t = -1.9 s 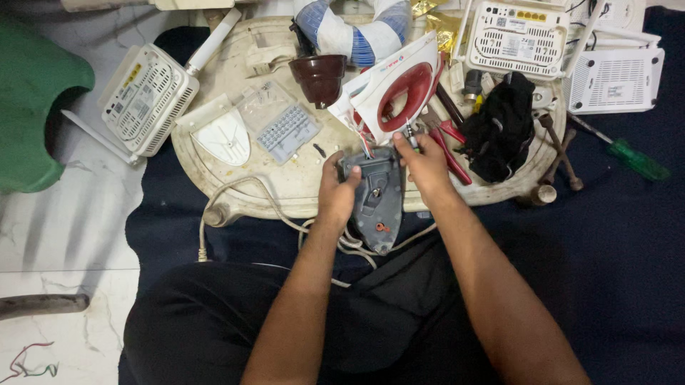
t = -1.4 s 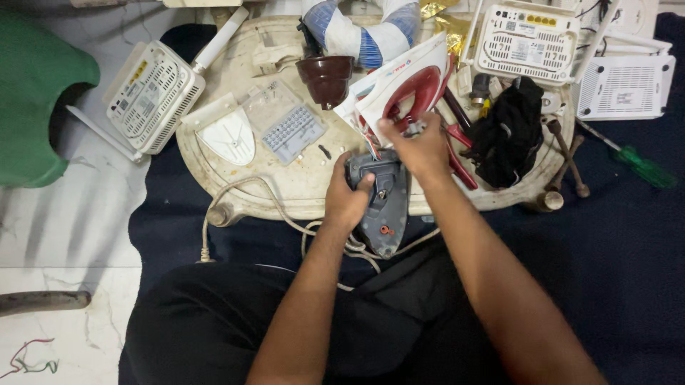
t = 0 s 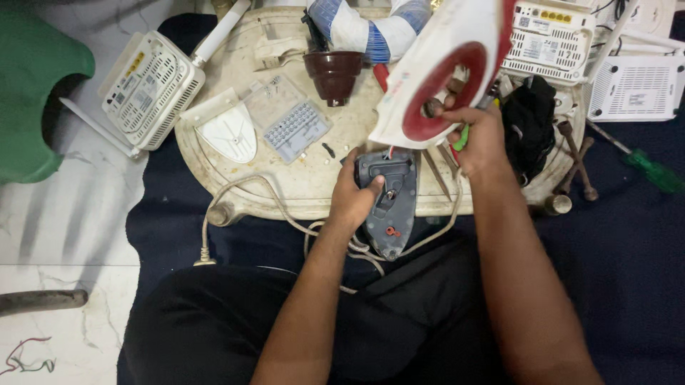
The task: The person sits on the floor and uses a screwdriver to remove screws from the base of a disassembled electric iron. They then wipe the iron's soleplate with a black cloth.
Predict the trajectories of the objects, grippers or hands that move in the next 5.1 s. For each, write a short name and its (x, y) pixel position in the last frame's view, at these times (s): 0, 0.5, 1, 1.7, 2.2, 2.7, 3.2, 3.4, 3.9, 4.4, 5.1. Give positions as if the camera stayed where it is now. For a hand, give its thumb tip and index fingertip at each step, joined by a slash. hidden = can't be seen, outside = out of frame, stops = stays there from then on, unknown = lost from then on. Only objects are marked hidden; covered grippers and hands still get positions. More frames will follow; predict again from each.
white and red iron housing: (447, 73) (420, 99) (391, 155) (395, 156) (427, 91) (432, 84) (355, 105) (376, 107) (384, 104) (392, 115) (396, 121)
grey iron soleplate: (389, 203) (391, 209) (390, 223) (390, 223) (393, 215) (395, 210) (391, 226) stops
small light-green screwdriver: (467, 130) (468, 113) (456, 142) (438, 156) (429, 163) (445, 155) (424, 150) (429, 147) (432, 150) (450, 134) (440, 119)
left hand: (382, 178)/(354, 148) (374, 187)/(355, 154) (293, 127)/(348, 122) (315, 148)/(356, 139) (410, 181)/(401, 147) (388, 166)/(389, 149) (365, 148)/(343, 122) (372, 156)/(350, 122) (368, 144)/(353, 125) (374, 149)/(357, 126) (379, 154)/(360, 123)
right hand: (451, 115)/(452, 89) (446, 135)/(467, 92) (418, 147)/(413, 114) (413, 144)/(421, 122) (409, 146)/(408, 143) (443, 102)/(439, 103) (394, 159)/(395, 129) (391, 149)/(403, 122) (406, 133)/(399, 126) (422, 109)/(439, 93) (421, 99)/(427, 84)

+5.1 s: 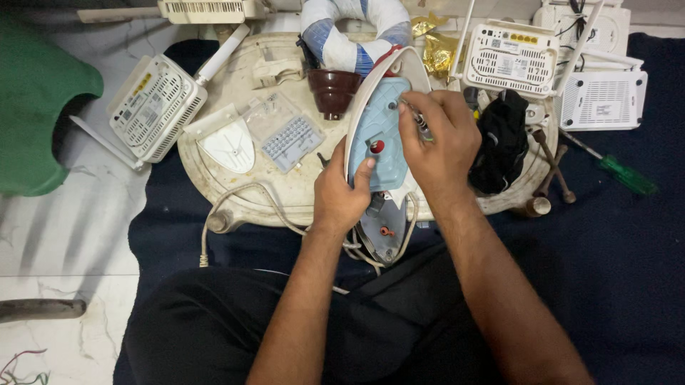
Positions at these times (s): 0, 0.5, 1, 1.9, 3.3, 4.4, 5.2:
white and red iron housing: (383, 126) (386, 127) (387, 128) (388, 127) (338, 113) (354, 115) (343, 111)
small light-green screwdriver: (422, 125) (415, 132) (425, 128) (437, 132) (384, 163) (368, 169) (396, 149)
left hand: (370, 160)/(352, 134) (372, 162)/(355, 133) (371, 163)/(352, 135) (373, 163)/(355, 132) (334, 146)/(336, 138) (344, 150)/(348, 144) (336, 146)/(345, 143)
right hand: (405, 108)/(409, 95) (399, 117)/(402, 104) (409, 112)/(414, 102) (415, 113)/(420, 103) (378, 157)/(374, 126) (364, 175)/(361, 140) (376, 161)/(368, 149)

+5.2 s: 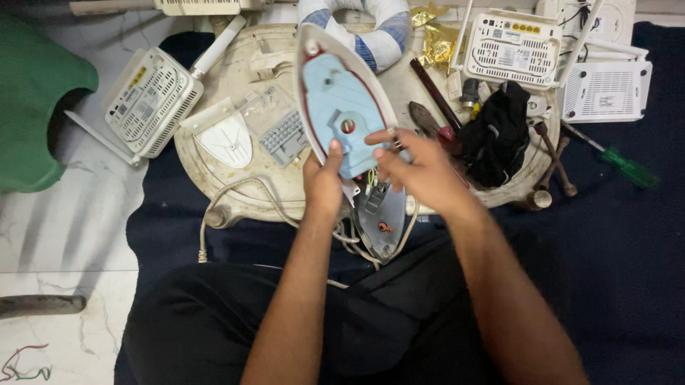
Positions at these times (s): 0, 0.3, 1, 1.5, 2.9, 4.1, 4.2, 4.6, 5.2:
white and red iron housing: (342, 105) (309, 117) (328, 113) (326, 113) (366, 101) (383, 104) (387, 106) (381, 102) (372, 100)
small light-green screwdriver: (396, 143) (424, 153) (433, 137) (435, 179) hidden (430, 164) (431, 159) (431, 144) (427, 185)
left hand: (335, 141)/(344, 138) (315, 141)/(317, 133) (331, 146)/(323, 135) (328, 145)/(319, 132) (359, 158)/(348, 130) (365, 156)/(350, 131) (367, 159)/(350, 132) (364, 159)/(349, 131) (348, 165)/(334, 106)
right hand: (376, 155)/(368, 143) (402, 159)/(398, 162) (405, 138)/(415, 125) (411, 130)/(402, 142) (419, 130)/(409, 134) (434, 116)/(413, 123) (431, 118)/(418, 116) (432, 131)/(432, 134) (493, 124)/(506, 103)

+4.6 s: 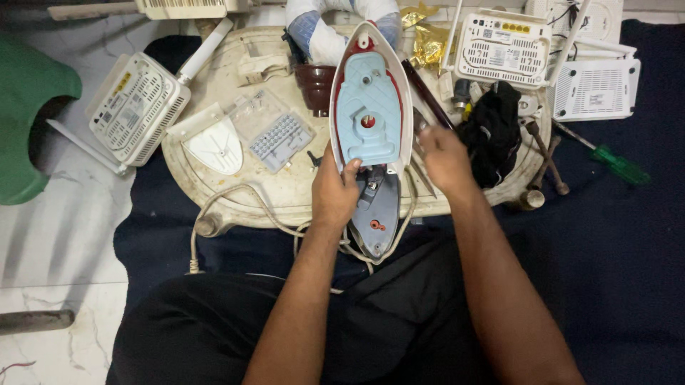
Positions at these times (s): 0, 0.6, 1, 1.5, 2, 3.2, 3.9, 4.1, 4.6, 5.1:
white and red iron housing: (369, 102) (359, 100) (359, 122) (380, 119) (360, 109) (377, 121) (375, 117) stops
small light-green screwdriver: (420, 144) (417, 186) (417, 186) (417, 186) (417, 186) (417, 186) (417, 186) (417, 186) (417, 186) hidden
black cloth: (492, 134) (477, 122) (399, 27) (364, 41) (415, 40) (365, 43) (374, 39) (415, 47) (396, 53) (415, 124)
left hand: (354, 160)/(338, 132) (337, 167)/(320, 107) (347, 170)/(328, 109) (347, 171)/(339, 111) (351, 140)/(333, 108) (368, 150)/(341, 116) (367, 147)/(339, 113) stops
right hand: (423, 129)/(422, 131) (483, 120)/(496, 98) (379, 94)/(378, 61) (397, 53)/(402, 10) (417, 51)/(436, 13) (394, 49)/(391, 22) (396, 51)/(406, 36) (431, 31)/(426, 29) (402, 53)/(400, 45) (412, 120)/(418, 113)

